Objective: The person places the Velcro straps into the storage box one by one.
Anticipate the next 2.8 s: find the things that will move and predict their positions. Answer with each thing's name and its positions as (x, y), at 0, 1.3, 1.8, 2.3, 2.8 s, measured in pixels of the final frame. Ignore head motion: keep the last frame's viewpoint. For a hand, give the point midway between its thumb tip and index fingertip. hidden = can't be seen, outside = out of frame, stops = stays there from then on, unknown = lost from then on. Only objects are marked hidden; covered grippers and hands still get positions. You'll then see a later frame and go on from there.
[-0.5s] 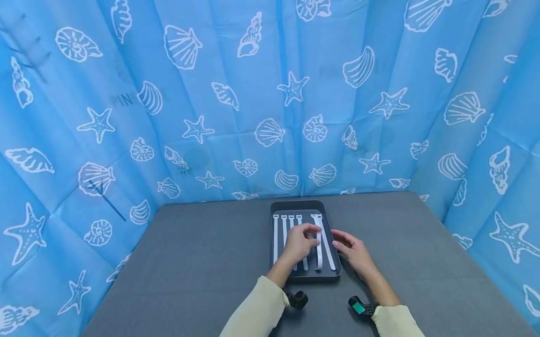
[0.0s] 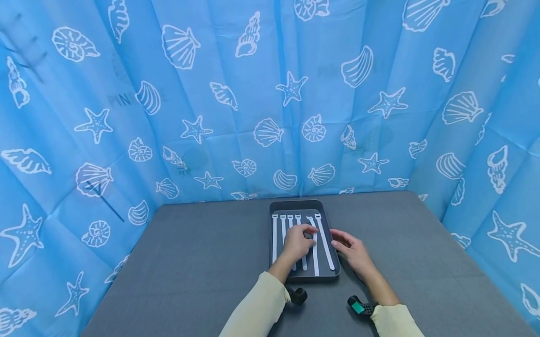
left hand: (323, 235) (321, 240) (320, 236) (318, 232) (307, 226)

